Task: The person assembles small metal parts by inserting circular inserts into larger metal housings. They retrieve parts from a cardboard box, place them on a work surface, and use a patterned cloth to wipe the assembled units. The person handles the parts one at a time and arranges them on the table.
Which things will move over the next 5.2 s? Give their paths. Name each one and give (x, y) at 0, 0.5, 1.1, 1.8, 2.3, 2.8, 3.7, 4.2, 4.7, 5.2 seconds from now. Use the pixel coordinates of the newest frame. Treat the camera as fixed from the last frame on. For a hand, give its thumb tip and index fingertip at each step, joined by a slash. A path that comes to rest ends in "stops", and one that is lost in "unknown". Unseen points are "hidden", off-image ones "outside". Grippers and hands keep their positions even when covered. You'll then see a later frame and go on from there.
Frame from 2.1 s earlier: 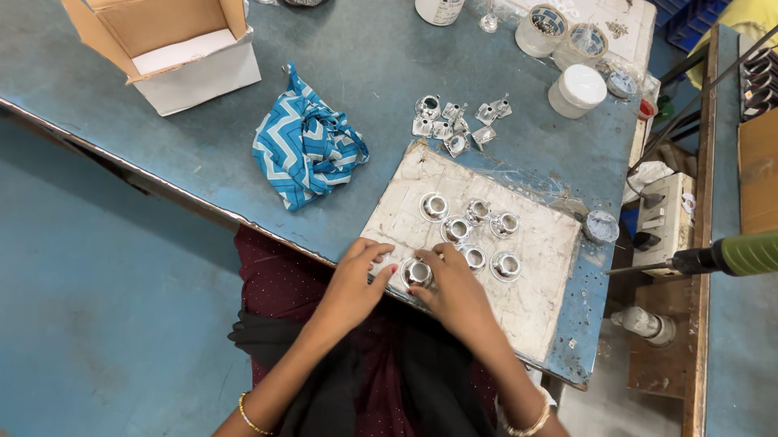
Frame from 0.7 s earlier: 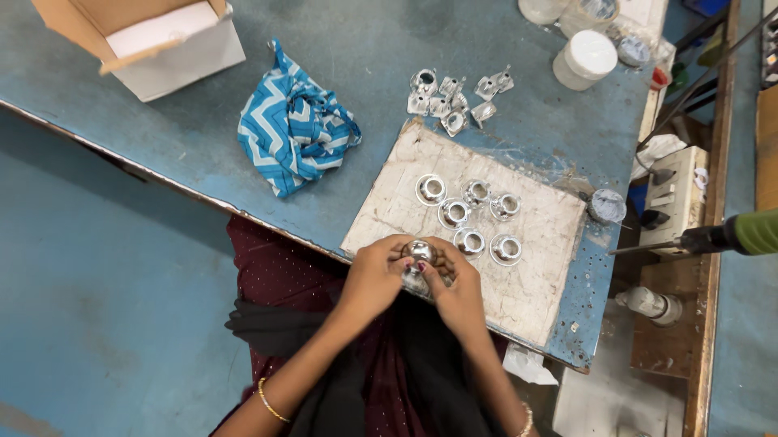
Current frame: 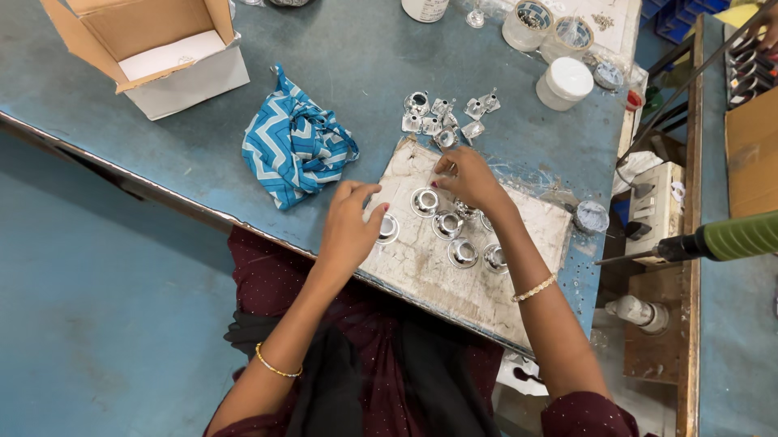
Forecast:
chrome cone-shaped housing: (449, 225) (449, 226) (431, 274) (434, 276) (435, 277) (438, 279) (437, 277) (440, 280) stops
small clear circular insert: hidden (444, 182) (489, 294) (467, 304) (464, 297) (463, 294) (462, 294) (450, 287) stops
left hand: (385, 207)/(377, 189) (451, 245)/(450, 213) (440, 291)/(434, 252) (438, 303)/(436, 256) (432, 301)/(437, 265) (440, 306)/(439, 260) (439, 305)/(439, 248) (443, 304)/(433, 268) stops
right hand: (433, 185)/(440, 174) (447, 175)/(450, 170) (491, 291)/(484, 285) (473, 304)/(457, 290) (468, 298)/(463, 293) (470, 295)/(463, 287) (467, 296)/(464, 275) (460, 291)/(462, 285) (456, 287)/(457, 282) (454, 290)/(457, 289)

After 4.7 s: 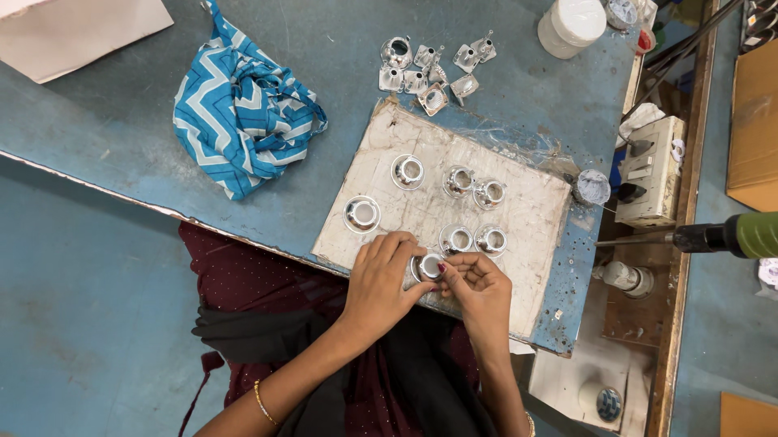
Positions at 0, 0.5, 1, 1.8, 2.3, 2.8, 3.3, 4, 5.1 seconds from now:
chrome cone-shaped housing: (429, 266) (428, 267) (432, 267) (443, 257) (429, 256) (425, 249) (424, 248) (405, 231) (405, 231)
chrome cone-shaped housing: (408, 171) (408, 171) (408, 171) (408, 171) (408, 171) (408, 171) (408, 171) (411, 171) (446, 282)
left hand: (432, 289)/(420, 250) (432, 288)/(421, 251) (427, 265)/(418, 244) (440, 265)/(444, 242) (430, 267)/(430, 252) (416, 261)/(426, 229) (414, 259)/(420, 235) (420, 193)/(412, 153) (446, 304)/(448, 267)
right hand: (444, 266)/(445, 260) (442, 269)/(445, 267) (447, 273)/(450, 274) (453, 264)/(455, 269) (442, 260)/(452, 243) (433, 263)/(437, 237) (427, 258)/(430, 236) (435, 177)/(446, 168) (476, 287)/(471, 271)

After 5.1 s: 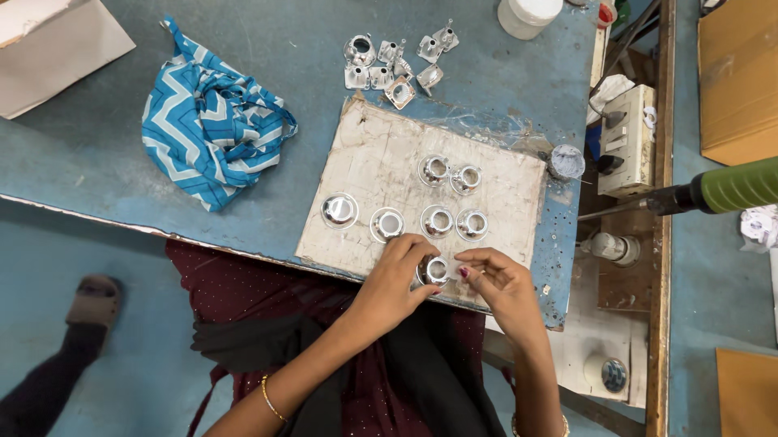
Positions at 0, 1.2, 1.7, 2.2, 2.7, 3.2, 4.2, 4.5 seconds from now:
chrome cone-shaped housing: (433, 269) (435, 272) (436, 274) (437, 274) (441, 275) (437, 271) (439, 251) (440, 250)
small clear circular insert: (458, 271) (439, 270) (439, 275) (440, 273) hidden hidden hidden hidden
left hand: (437, 292)/(434, 256) (427, 277)/(430, 261) (434, 272)/(434, 261) (433, 273)/(435, 256) (441, 273)/(438, 259) (435, 267)/(432, 248) (436, 257)/(438, 235) (438, 258)/(436, 236)
right hand: (465, 272)/(459, 258) (445, 267)/(456, 278) (449, 271)/(454, 278) (452, 265)/(456, 273) (449, 274)/(453, 266) (451, 275)/(453, 262) (448, 263)/(448, 234) (445, 258)/(447, 236)

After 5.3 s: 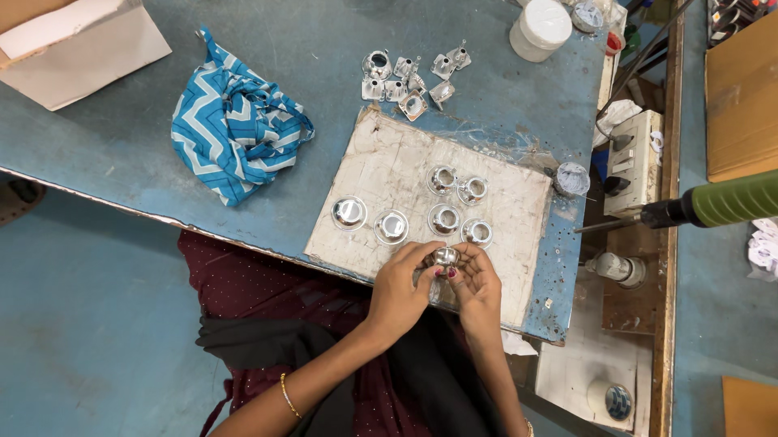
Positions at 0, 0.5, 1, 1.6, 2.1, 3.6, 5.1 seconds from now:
chrome cone-shaped housing: (446, 259) (447, 258) (439, 251) (441, 253) (429, 251) (377, 178) (375, 179)
chrome cone-shaped housing: (445, 220) (445, 220) (445, 220) (445, 220) (445, 220) (445, 220) (434, 264)
left hand: (437, 270)/(441, 243) (437, 267)/(437, 242) (436, 259)/(435, 236) (438, 262)/(433, 240) (428, 255)/(433, 241) (380, 163)/(370, 150) (435, 285)/(434, 234)
right hand: (447, 269)/(452, 247) (451, 268)/(456, 249) (451, 264)/(448, 237) (448, 267)/(450, 243) (438, 271)/(441, 235) (411, 164)/(414, 143) (451, 264)/(451, 257)

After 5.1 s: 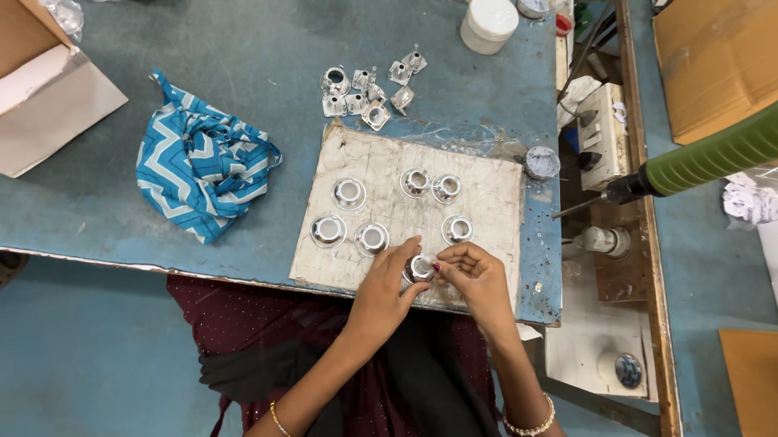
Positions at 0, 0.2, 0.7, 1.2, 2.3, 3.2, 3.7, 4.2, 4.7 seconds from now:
chrome cone-shaped housing: (419, 267) (418, 267) (419, 269) (419, 269) (403, 241) stops
chrome cone-shaped housing: (457, 229) (457, 229) (457, 229) (457, 229) (457, 229) (450, 261) (447, 279) stops
small clear circular insert: hidden hidden hidden hidden hidden (507, 250) (482, 268) (467, 275) (453, 279)
left hand: (427, 287)/(417, 237) (426, 288)/(416, 235) (429, 288)/(417, 237) (429, 286)/(417, 242) (411, 256)/(407, 233) (455, 285)/(472, 244) (451, 298)/(453, 257) (452, 298)/(448, 251) (452, 298)/(449, 251)
right hand: (440, 263)/(438, 257) (432, 267)/(432, 261) (435, 269)/(433, 266) (432, 266)/(444, 269) (388, 163)/(391, 146) (513, 247)/(503, 241) (483, 269)/(480, 252) (473, 282)/(473, 262) (463, 277)/(462, 271)

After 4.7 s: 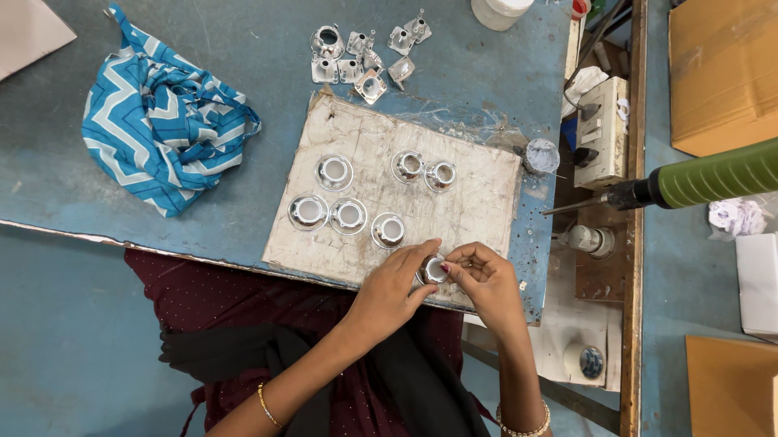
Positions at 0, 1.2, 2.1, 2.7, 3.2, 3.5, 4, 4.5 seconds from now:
chrome cone-shaped housing: (433, 269) (437, 272) (436, 268) (428, 252) (430, 253) (433, 254) (448, 228) (451, 224)
left hand: (435, 289)/(436, 241) (434, 290)/(435, 256) (411, 291)/(429, 265) (427, 261)/(430, 236) (422, 264)/(429, 241) (423, 265)/(430, 243) (435, 241)/(440, 221) (433, 241)/(436, 226)
right hand: (447, 267)/(447, 261) (446, 268)/(454, 269) (435, 292)/(438, 249) (435, 274)/(439, 235) (438, 266)/(440, 242) (438, 266)/(445, 244) (452, 242)/(457, 219) (454, 230)/(462, 211)

